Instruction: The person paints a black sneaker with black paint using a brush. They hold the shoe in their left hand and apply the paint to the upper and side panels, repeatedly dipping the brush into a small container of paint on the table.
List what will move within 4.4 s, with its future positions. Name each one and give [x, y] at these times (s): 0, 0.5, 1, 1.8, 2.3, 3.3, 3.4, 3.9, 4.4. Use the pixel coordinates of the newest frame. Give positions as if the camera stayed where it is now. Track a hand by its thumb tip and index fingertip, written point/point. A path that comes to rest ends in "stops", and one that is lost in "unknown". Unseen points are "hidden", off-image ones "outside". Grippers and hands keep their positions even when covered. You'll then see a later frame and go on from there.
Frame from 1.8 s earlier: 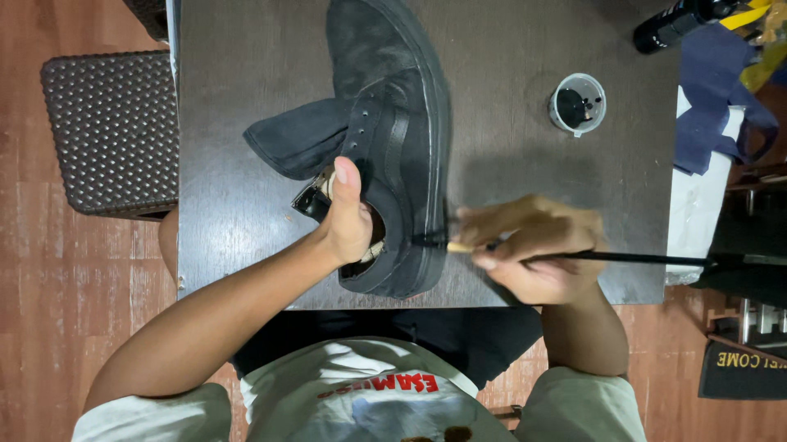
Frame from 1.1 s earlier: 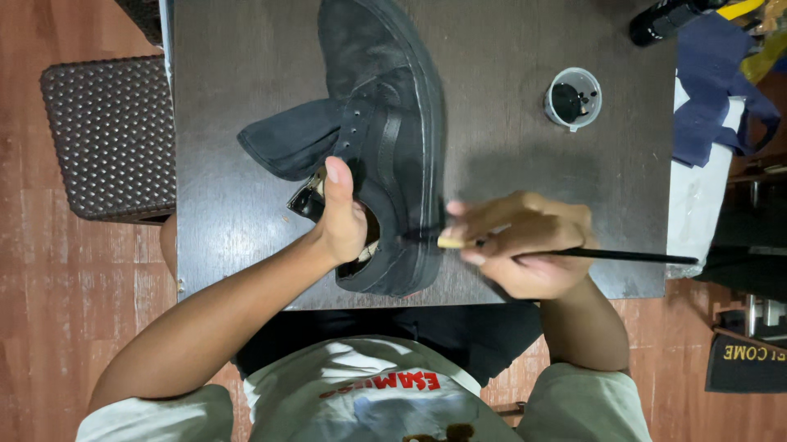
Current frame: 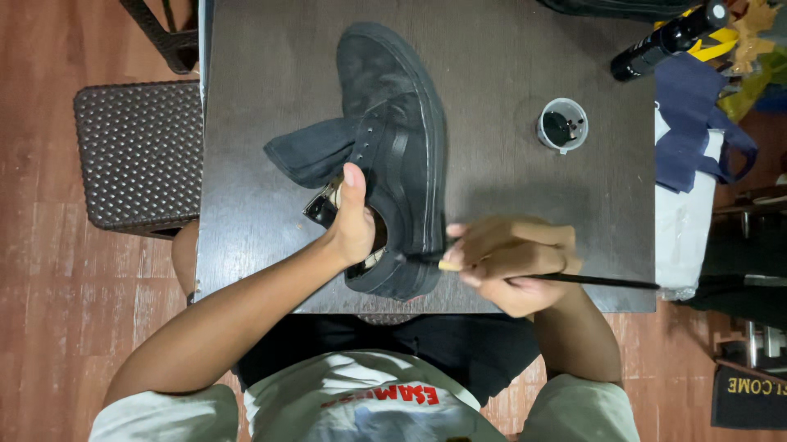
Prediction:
black sneaker: [393, 160] [394, 155] [392, 156] [393, 157] [394, 156] [370, 142] [370, 141] [380, 142] [370, 144]
long black paintbrush: [529, 273] [520, 229] [530, 261] [526, 259] [535, 239] [705, 105] [705, 105] [689, 115] [688, 114]
left hand: [356, 169]/[407, 144] [353, 166]/[401, 140] [357, 168]/[403, 139] [358, 170]/[402, 140] [353, 167]/[392, 134] [279, 128]/[326, 102] [279, 128]/[331, 101] [241, 186]/[368, 109] [293, 133]/[302, 101]
right hand: [456, 274]/[468, 278] [467, 229]/[482, 235] [462, 273]/[471, 274] [467, 273]/[470, 276] [477, 248]/[474, 257] [670, 85]/[689, 98] [667, 92]/[682, 100] [662, 92]/[673, 105] [639, 114]/[650, 114]

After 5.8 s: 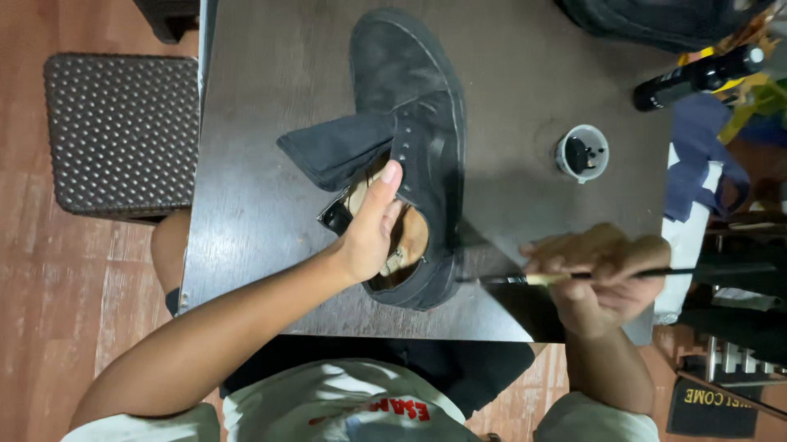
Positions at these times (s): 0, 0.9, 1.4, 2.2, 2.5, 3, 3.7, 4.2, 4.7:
long black paintbrush: [609, 275] [597, 301] [607, 307] [605, 312] [607, 294] [586, 327] [590, 339] [598, 301] [580, 331]
left hand: [394, 166]/[417, 252] [399, 171]/[447, 162] [398, 170]/[448, 204] [392, 169]/[438, 157] [388, 168]/[434, 159] [397, 170]/[431, 151] [396, 171]/[432, 155] [392, 171]/[429, 157] [387, 165]/[428, 144]
right hand: [569, 283]/[608, 270] [535, 301]/[572, 295] [544, 309]/[570, 302] [536, 304]/[563, 304] [539, 288]/[561, 292] [508, 317]/[521, 321] [502, 324]/[522, 328] [510, 291]/[524, 297] [514, 299]/[519, 304]

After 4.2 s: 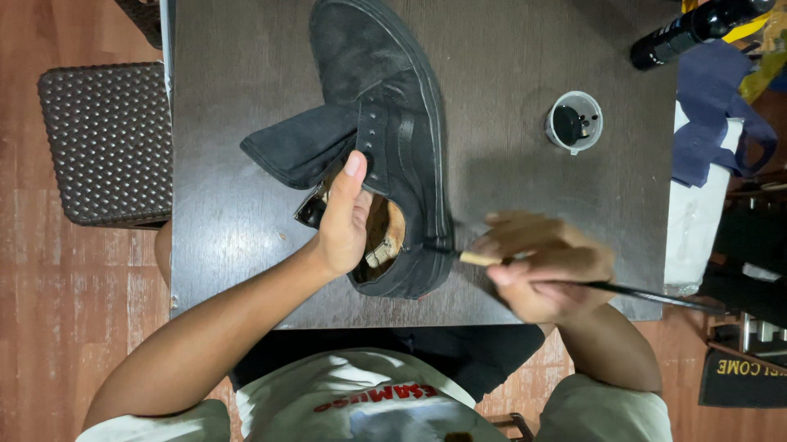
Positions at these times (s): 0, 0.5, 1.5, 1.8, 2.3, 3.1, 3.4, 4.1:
long black paintbrush: [578, 279] [562, 312] [552, 331] [573, 285] [560, 320] [563, 281] [568, 302] [569, 287]
left hand: [360, 161]/[396, 143] [352, 155]/[392, 129] [308, 152]/[336, 130] [311, 157]/[331, 121] [305, 157]/[327, 127] [312, 156]/[333, 122] [312, 151]/[332, 119] [315, 153]/[334, 126]
right hand: [488, 274]/[501, 280] [493, 282]/[497, 288] [468, 307]/[479, 321] [487, 273]/[500, 281] [486, 304]/[488, 318] [486, 280]/[493, 284] [485, 291]/[492, 302] [495, 280]/[498, 290]

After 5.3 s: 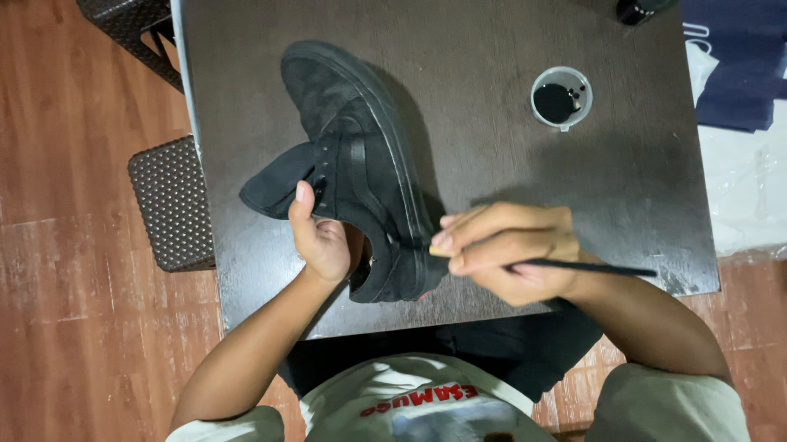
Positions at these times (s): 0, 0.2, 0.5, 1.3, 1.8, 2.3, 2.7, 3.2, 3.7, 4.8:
black sneaker: [358, 171] [356, 172] [351, 175] [363, 172] [356, 174] [349, 178] [366, 165] [370, 156] [374, 152] [378, 152]
long black paintbrush: [529, 260] [513, 288] [685, 170] [706, 76] [672, 63] [680, 56] [688, 67] [573, 240] [540, 252] [545, 246]
left hand: [298, 178]/[314, 156] [296, 181]/[312, 154] [258, 186]/[285, 156] [284, 176]/[310, 149] [282, 174]/[308, 135] [289, 204]/[307, 162] [340, 170]/[384, 132] [361, 170]/[371, 202] [359, 179]/[373, 204] [354, 181]/[377, 194]
right hand: [450, 261]/[453, 277] [444, 295]/[444, 309] [606, 160]/[612, 163] [636, 64]/[654, 70] [607, 71]/[623, 72] [615, 64]/[627, 62] [651, 58]/[663, 63] [510, 254]/[537, 244] [478, 266]/[497, 260] [472, 255]/[490, 248]

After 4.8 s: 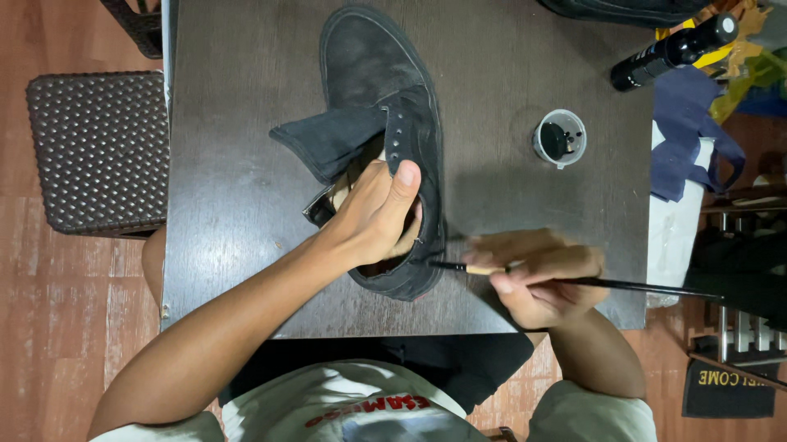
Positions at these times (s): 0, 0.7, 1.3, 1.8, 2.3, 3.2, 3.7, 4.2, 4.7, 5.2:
black sneaker: [384, 149] [382, 149] [384, 151] [382, 148] [382, 148] [379, 153] [368, 153] [363, 159] [352, 163] [366, 165]
long black paintbrush: [575, 279] [568, 297] [547, 328] [560, 309] [565, 286] [570, 282] [557, 322] [708, 173] [691, 138] [682, 129]
left hand: [357, 174]/[369, 192] [352, 174]/[370, 183] [350, 172]/[372, 176] [343, 175]/[369, 172] [341, 176]/[369, 169] [332, 175]/[363, 159] [321, 179]/[353, 160] [275, 172]/[332, 133] [292, 148]/[338, 135] [308, 145]/[358, 120]
right hand: [495, 276]/[518, 271] [493, 293]/[504, 294] [465, 315]/[479, 318] [488, 293]/[498, 289] [490, 268]/[498, 271] [498, 264]/[506, 266] [480, 299]/[486, 303] [666, 144]/[688, 153] [644, 131]/[647, 132] [625, 128]/[629, 127]

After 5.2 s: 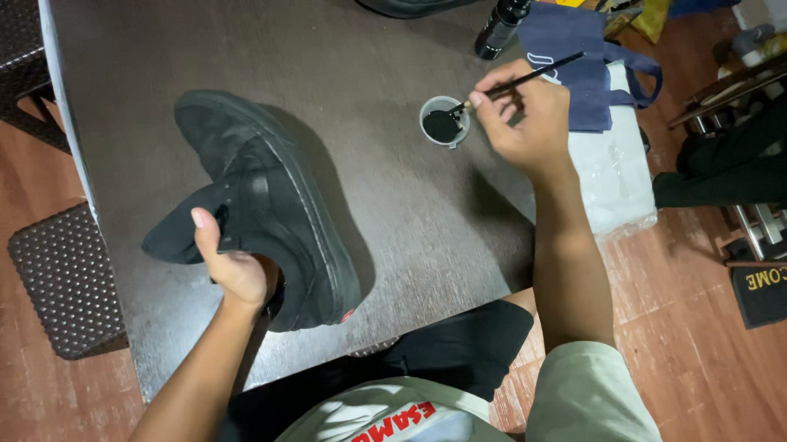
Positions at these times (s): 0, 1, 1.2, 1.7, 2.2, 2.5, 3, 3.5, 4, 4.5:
black sneaker: [264, 211] [276, 187] stops
long black paintbrush: [516, 81] [449, 215] [453, 205] [443, 232] [450, 230] [454, 224] [440, 267] [447, 251] [442, 272] [458, 273]
left hand: [197, 215]/[246, 176] [275, 179]/[336, 226] [273, 178]/[332, 225] [273, 179]/[335, 229] [270, 178]/[333, 229] [267, 183]/[330, 239] [269, 182]/[332, 248] [268, 179]/[331, 244] [270, 181]/[333, 238] [271, 180]/[330, 231]
right hand: [472, 97]/[476, 96] [397, 239]/[415, 232] [397, 226]/[414, 220] [383, 247]/[396, 246] [389, 250]/[397, 248] [395, 225]/[412, 231] [376, 276]/[383, 277] [381, 247]/[388, 254] [380, 279]/[382, 283] [388, 268]/[392, 275]

